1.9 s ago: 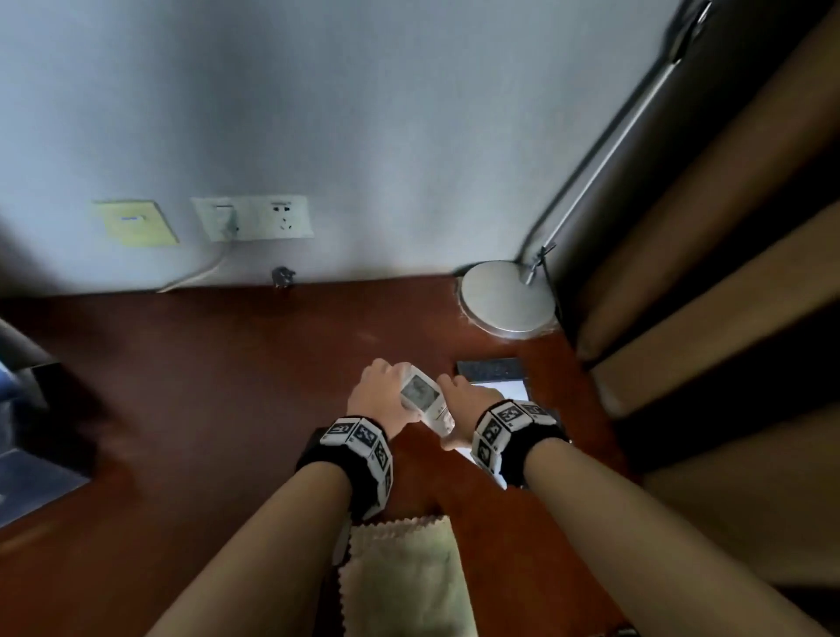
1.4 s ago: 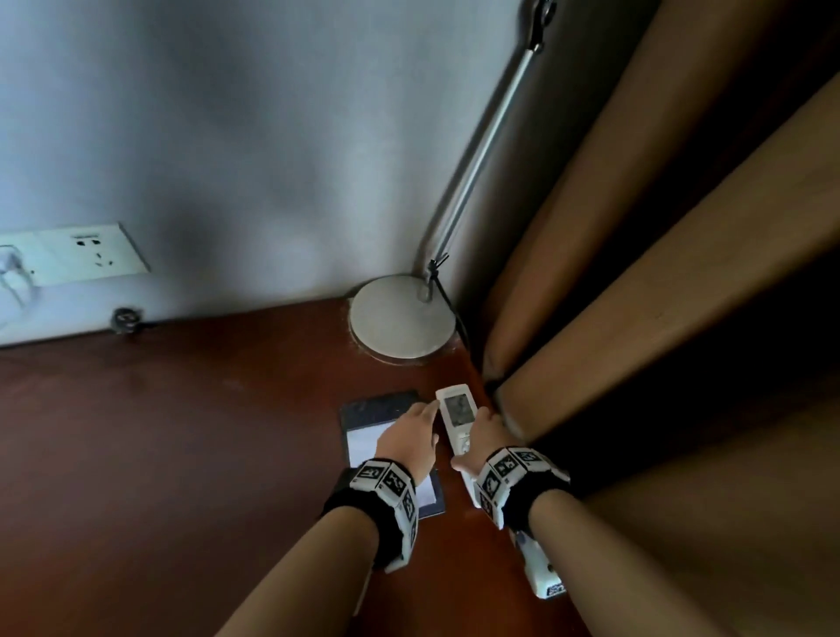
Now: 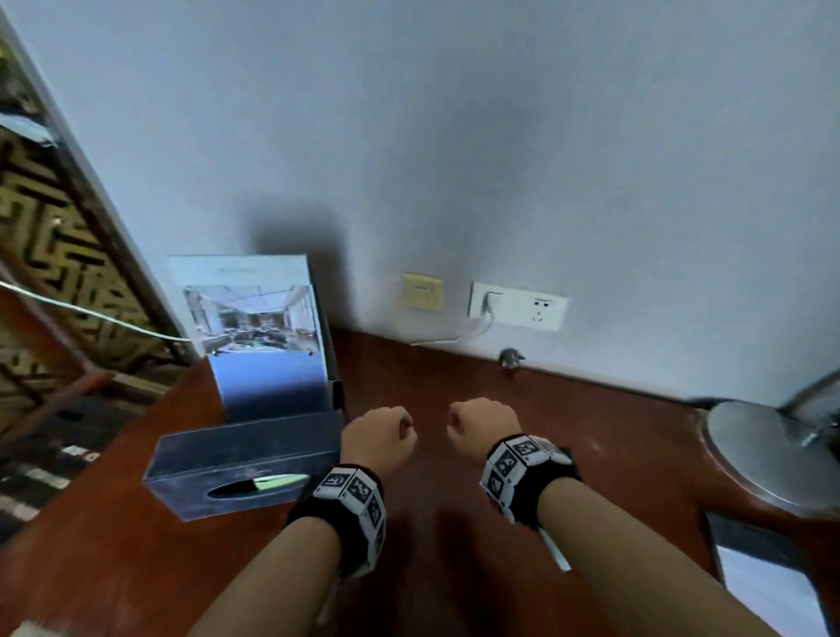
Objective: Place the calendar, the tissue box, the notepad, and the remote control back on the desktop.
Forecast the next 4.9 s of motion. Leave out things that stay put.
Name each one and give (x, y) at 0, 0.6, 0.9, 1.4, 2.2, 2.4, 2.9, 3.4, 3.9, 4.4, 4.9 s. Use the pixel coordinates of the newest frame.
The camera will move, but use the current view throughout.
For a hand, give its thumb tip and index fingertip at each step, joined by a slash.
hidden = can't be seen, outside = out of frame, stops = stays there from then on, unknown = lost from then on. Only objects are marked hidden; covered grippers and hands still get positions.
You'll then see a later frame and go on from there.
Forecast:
blue and white desk calendar: (259, 338) (311, 354) (316, 360) (317, 365) (552, 344) (617, 362) (636, 372) (628, 367) (627, 370) (644, 385) (646, 385)
left hand: (413, 421)/(414, 418) (234, 315)/(186, 238) (238, 313)/(176, 235) (242, 324)/(191, 243) (545, 293)/(530, 206) (630, 315)/(614, 226) (682, 329)/(647, 250) (660, 357)/(618, 286) (655, 357)/(606, 313) (650, 382)/(619, 327) (652, 384)/(617, 326)
right hand: (448, 423)/(452, 419) (286, 318)/(289, 241) (282, 317)/(294, 239) (283, 323)/(295, 244) (600, 299)/(654, 210) (681, 316)/(747, 232) (718, 339)/(785, 268) (689, 376)/(759, 326) (689, 383)/(751, 334) (716, 416)/(774, 361) (717, 413)/(781, 361)

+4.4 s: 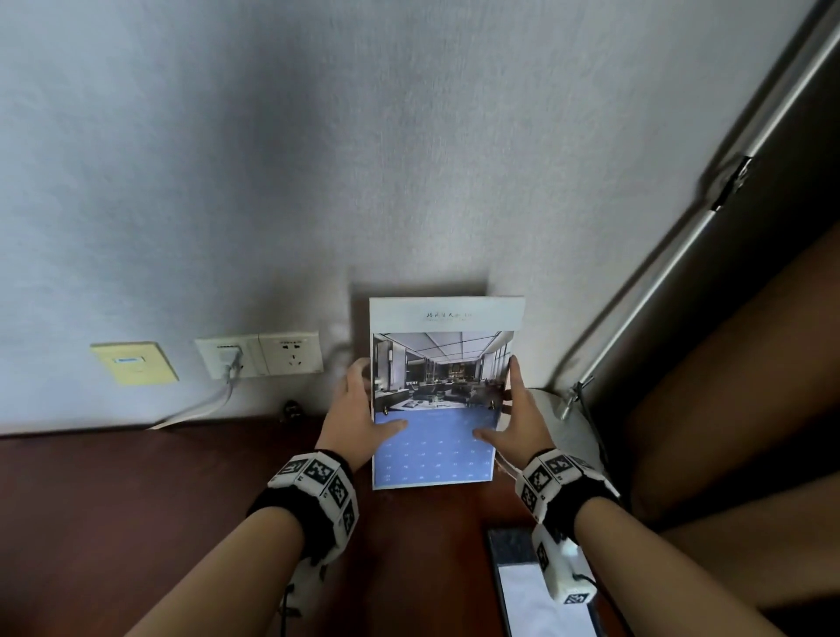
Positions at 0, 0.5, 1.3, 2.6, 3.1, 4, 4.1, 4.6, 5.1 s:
dark tissue box: outside outside outside outside (202, 553) (391, 575) (390, 577) (395, 569) (391, 549)
left hand: (403, 420)/(367, 361) (405, 422)/(364, 361) (383, 423)/(354, 359) outside outside outside/(307, 555) outside/(294, 545) outside/(284, 560) (323, 636)/(287, 500)
right hand: (476, 432)/(514, 360) (476, 429)/(517, 360) (498, 443)/(508, 416) outside (159, 628)/(155, 516) outside/(411, 534) outside/(416, 534) (471, 606)/(457, 523) (428, 594)/(470, 483)

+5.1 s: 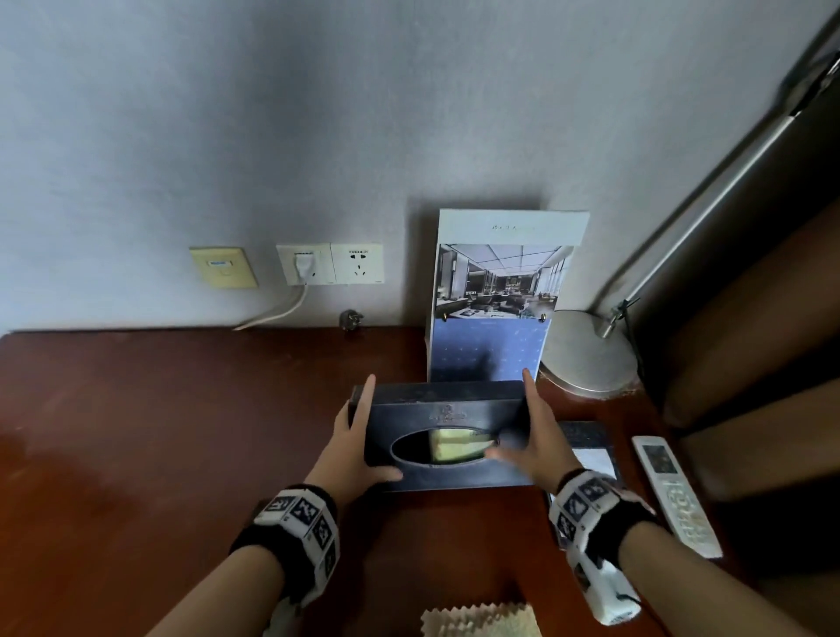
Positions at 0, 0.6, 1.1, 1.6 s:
dark tissue box: (442, 437) (443, 429) (452, 442) (451, 458)
left hand: (403, 474)/(369, 374) (397, 495)/(375, 392) (400, 489)/(383, 390) (398, 507)/(383, 401)
right hand: (486, 452)/(523, 372) (486, 483)/(516, 387) (495, 493)/(520, 398) (497, 510)/(520, 411)

